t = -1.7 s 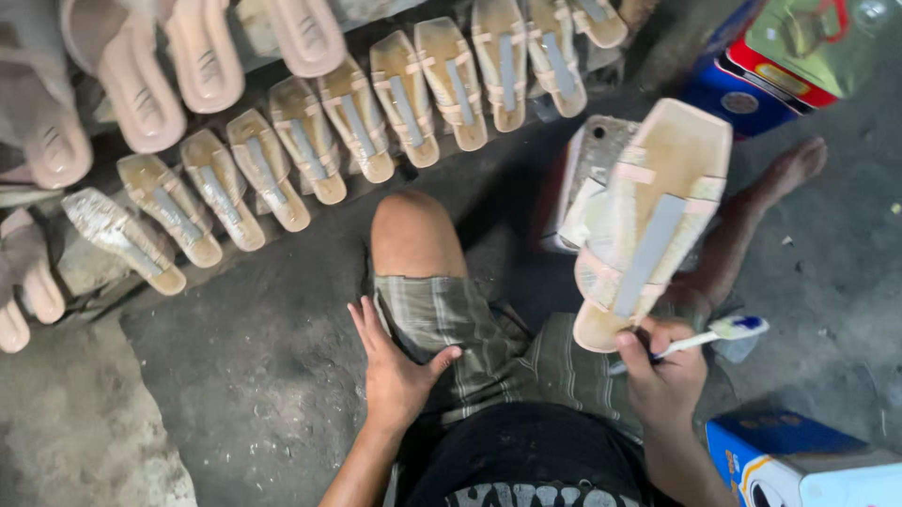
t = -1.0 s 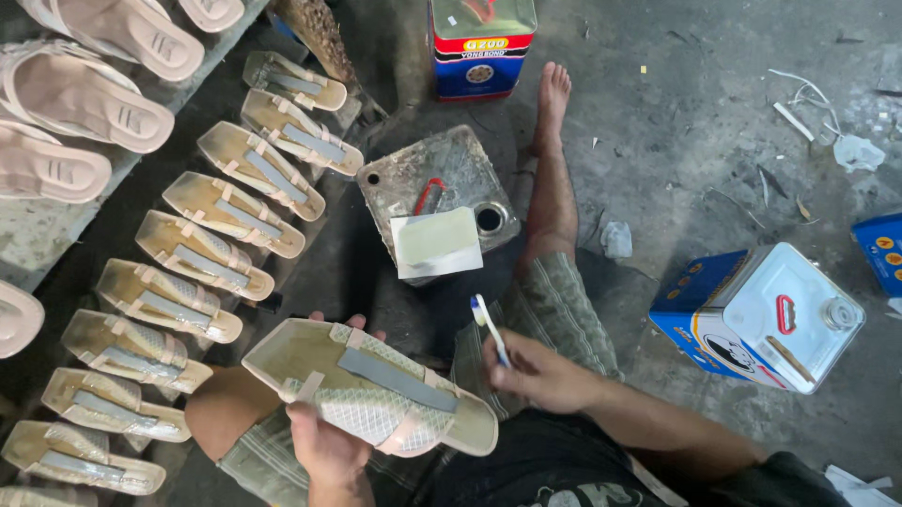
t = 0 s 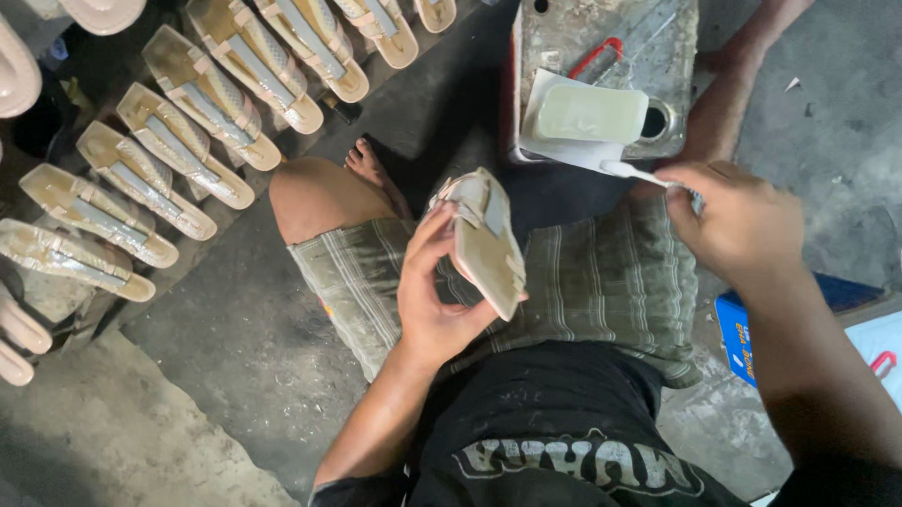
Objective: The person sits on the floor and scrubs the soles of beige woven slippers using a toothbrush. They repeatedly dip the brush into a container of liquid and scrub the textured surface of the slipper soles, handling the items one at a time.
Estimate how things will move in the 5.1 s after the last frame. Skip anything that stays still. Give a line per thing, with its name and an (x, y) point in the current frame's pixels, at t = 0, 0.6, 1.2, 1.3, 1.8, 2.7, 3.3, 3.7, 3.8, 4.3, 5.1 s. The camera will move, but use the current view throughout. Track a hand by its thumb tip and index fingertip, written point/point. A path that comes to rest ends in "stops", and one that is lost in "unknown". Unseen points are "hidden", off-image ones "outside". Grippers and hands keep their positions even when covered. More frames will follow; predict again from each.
beige woven slipper with buckle strap: (479, 239) (517, 235) (525, 247) (526, 248) (536, 258) (555, 294) (556, 332) (541, 320) (536, 319) (531, 337) (534, 344)
white and blue toothbrush: (662, 180) (600, 275) (598, 280) (592, 289) (605, 300) (618, 303) (622, 296) (636, 290) (626, 267) (611, 278) (609, 286)
left hand: (517, 292)/(454, 235) (552, 303)/(529, 277) (557, 317)/(525, 291) (557, 318)/(526, 289) (561, 334)/(530, 277) (568, 364)/(533, 248) (553, 379)/(547, 246) (517, 311)/(530, 222) (505, 297)/(527, 217) (507, 306)/(530, 228) (499, 295)/(535, 222)
right hand: (666, 199)/(659, 179) (606, 278)/(607, 265) (594, 293)/(597, 276) (590, 295)/(594, 279) (603, 300)/(608, 286) (615, 297)/(625, 289) (623, 291)/(629, 282) (636, 275)/(643, 267) (626, 266)/(632, 256) (617, 268)/(621, 257) (619, 278)/(621, 267)

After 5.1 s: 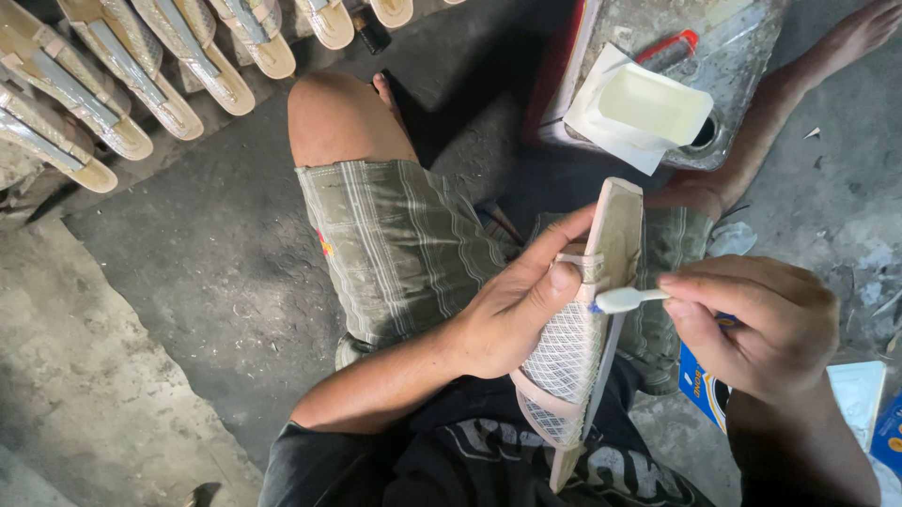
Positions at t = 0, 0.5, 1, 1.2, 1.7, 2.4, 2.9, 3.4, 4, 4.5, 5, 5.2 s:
beige woven slipper with buckle strap: (579, 335) (592, 345) (545, 285) (544, 226) (568, 161) (534, 191) (595, 234) (596, 241) (597, 255) (572, 228) (532, 201) (555, 204)
white and blue toothbrush: (660, 294) (661, 279) (655, 335) (651, 343) (632, 292) (719, 153) (680, 243) (671, 263) (685, 249) (741, 178) (726, 186) (697, 228)
left hand: (565, 276)/(602, 212) (553, 271)/(605, 227) (472, 207)/(559, 197) (455, 174)/(536, 149) (499, 212)/(598, 200) (497, 213)/(558, 222) (541, 267)/(585, 285) (545, 281)/(586, 297) (546, 289)/(585, 310) (528, 257)/(580, 280) (515, 222)/(547, 215) (536, 237)/(569, 230)
right hand: (671, 289)/(679, 278) (663, 290)/(673, 276) (630, 347)/(635, 318) (595, 364)/(600, 339) (577, 304)/(576, 277) (722, 157)/(722, 151) (682, 250)/(690, 230) (679, 258)/(688, 248) (688, 247)/(701, 238) (731, 181)/(742, 166) (724, 184)/(725, 175) (694, 234)/(697, 216)

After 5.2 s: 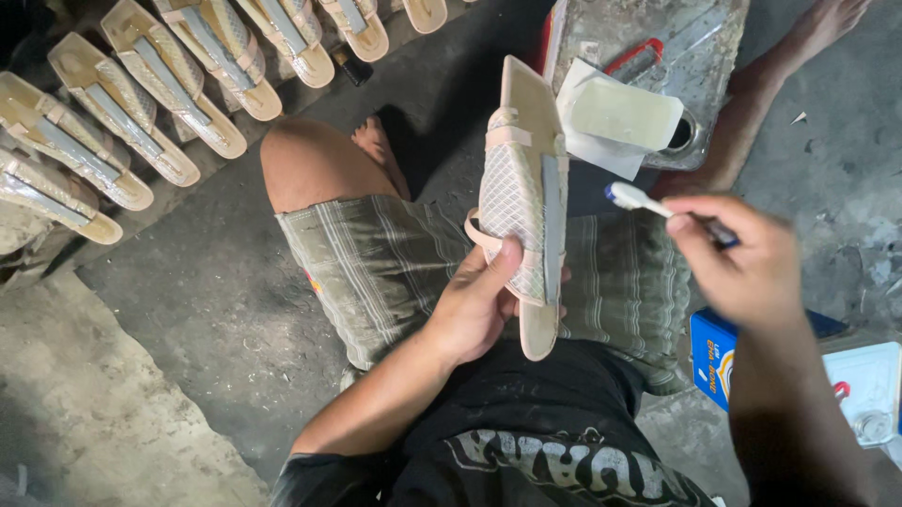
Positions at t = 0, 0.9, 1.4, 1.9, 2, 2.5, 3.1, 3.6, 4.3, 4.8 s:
beige woven slipper with buckle strap: (524, 207) (540, 209) (524, 202) (521, 199) (512, 195) (531, 202) (513, 194) (579, 213) (499, 204) (519, 193)
white and blue toothbrush: (672, 214) (619, 274) (614, 310) (616, 298) (611, 314) (622, 314) (618, 388) (718, 242) (692, 189) (624, 295)
left hand: (507, 242)/(542, 230) (530, 273)/(570, 272) (527, 267)/(559, 271) (531, 269)/(561, 270) (523, 264)/(554, 256) (534, 265)/(560, 286) (501, 221)/(555, 212) (580, 251)/(555, 179) (520, 269)/(501, 273) (546, 261)/(558, 304)
right hand: (670, 220)/(671, 202) (617, 272)/(629, 265) (618, 299)/(629, 292) (620, 297)/(630, 289) (614, 309)/(624, 302) (627, 302)/(631, 292) (590, 308)/(624, 295) (678, 241)/(702, 218) (684, 193)/(681, 172) (622, 303)/(626, 284)

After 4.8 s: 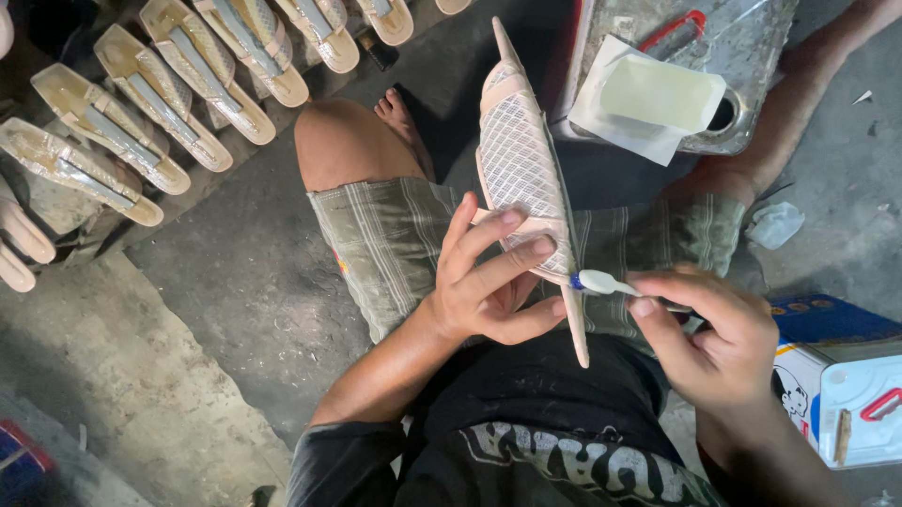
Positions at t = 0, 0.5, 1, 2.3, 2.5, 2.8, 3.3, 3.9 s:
beige woven slipper with buckle strap: (530, 190) (531, 187) (563, 214) (587, 316) (576, 328) (571, 332) (542, 276) (559, 269)
white and blue toothbrush: (641, 293) (645, 290) (632, 303) (651, 261) (653, 256) (666, 243) (713, 111) (698, 188)
left hand: (559, 258)/(569, 304) (562, 258)/(577, 303) (577, 294)/(578, 285) (589, 366)/(571, 234) (576, 373)/(562, 228) (571, 367)/(562, 220) (494, 215)/(518, 191) (537, 242)/(561, 226)
right hand: (638, 302)/(643, 282) (645, 296)/(652, 277) (626, 314)/(639, 296) (649, 257)/(661, 243) (653, 250)/(662, 243) (672, 239)/(670, 228) (690, 100)/(691, 87) (694, 197)/(692, 178)

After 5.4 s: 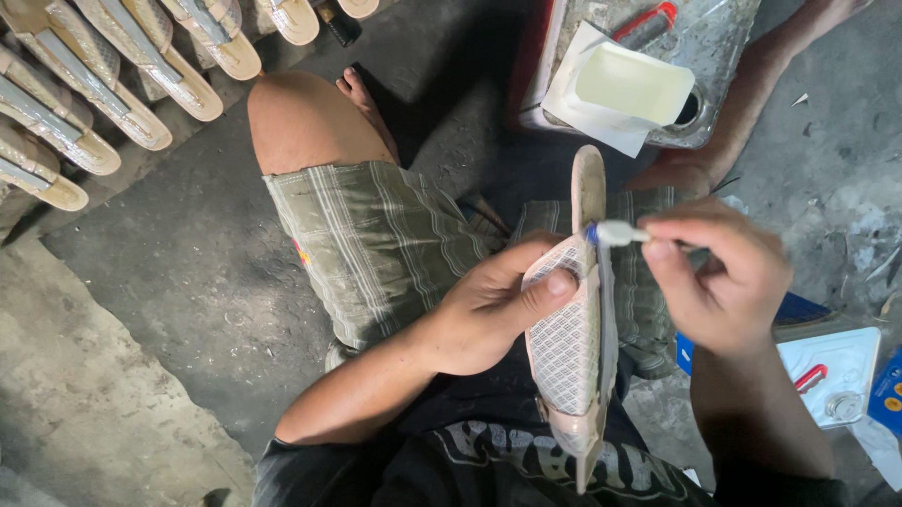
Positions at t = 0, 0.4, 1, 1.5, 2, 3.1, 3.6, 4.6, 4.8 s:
beige woven slipper with buckle strap: (575, 321) (550, 303) (537, 248) (544, 249) (530, 227) (526, 219) (528, 224) (544, 215) (556, 251)
white and blue toothbrush: (651, 237) (697, 107) (621, 261) (608, 273) (592, 317) (601, 308) (602, 316) (630, 246) (704, 169)
left hand: (561, 282)/(593, 269) (523, 238)/(550, 219) (523, 222)/(537, 209) (534, 223)/(548, 208) (512, 197)/(531, 189) (507, 191)/(526, 186) (512, 196)/(529, 192) (500, 258)/(468, 172) (534, 318)/(466, 177)
right hand: (654, 227)/(663, 216) (681, 103)/(680, 98) (620, 263)/(622, 246) (604, 269)/(614, 259) (591, 308)/(600, 299) (601, 307)/(606, 302) (604, 308)/(611, 299) (648, 257)/(605, 216) (662, 242)/(652, 178)

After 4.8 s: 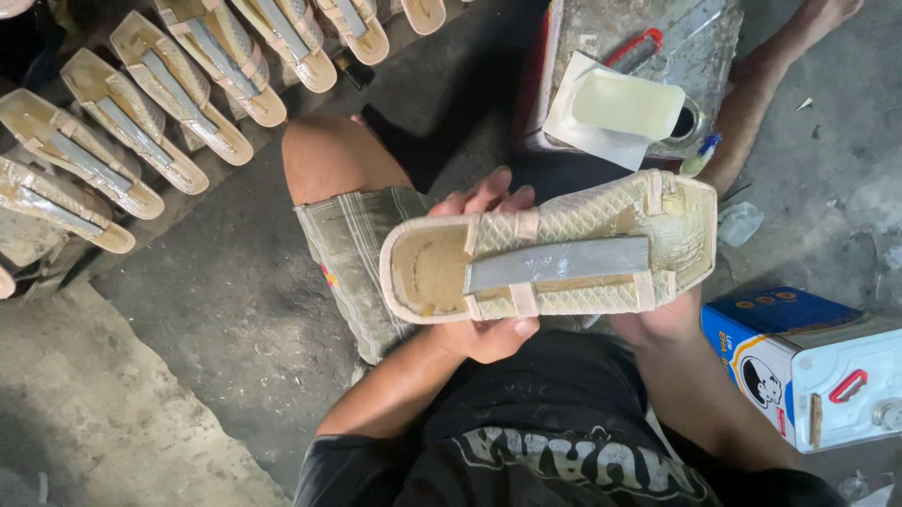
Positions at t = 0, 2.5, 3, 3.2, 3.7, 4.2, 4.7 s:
beige woven slipper with buckle strap: (550, 256) outside stops
white and blue toothbrush: (686, 172) hidden (541, 238) (498, 300) (661, 287) (796, 131) (801, 169)
beige woven slipper: hidden hidden (194, 403) (315, 332) (528, 280) (639, 259) (611, 206)
right hand: (651, 244)/(638, 183) (475, 156)/(495, 156) (504, 271)/(508, 263) (478, 337)/(490, 318) (627, 327)/(651, 317) (793, 147)/(795, 127) (805, 174)/(802, 151)

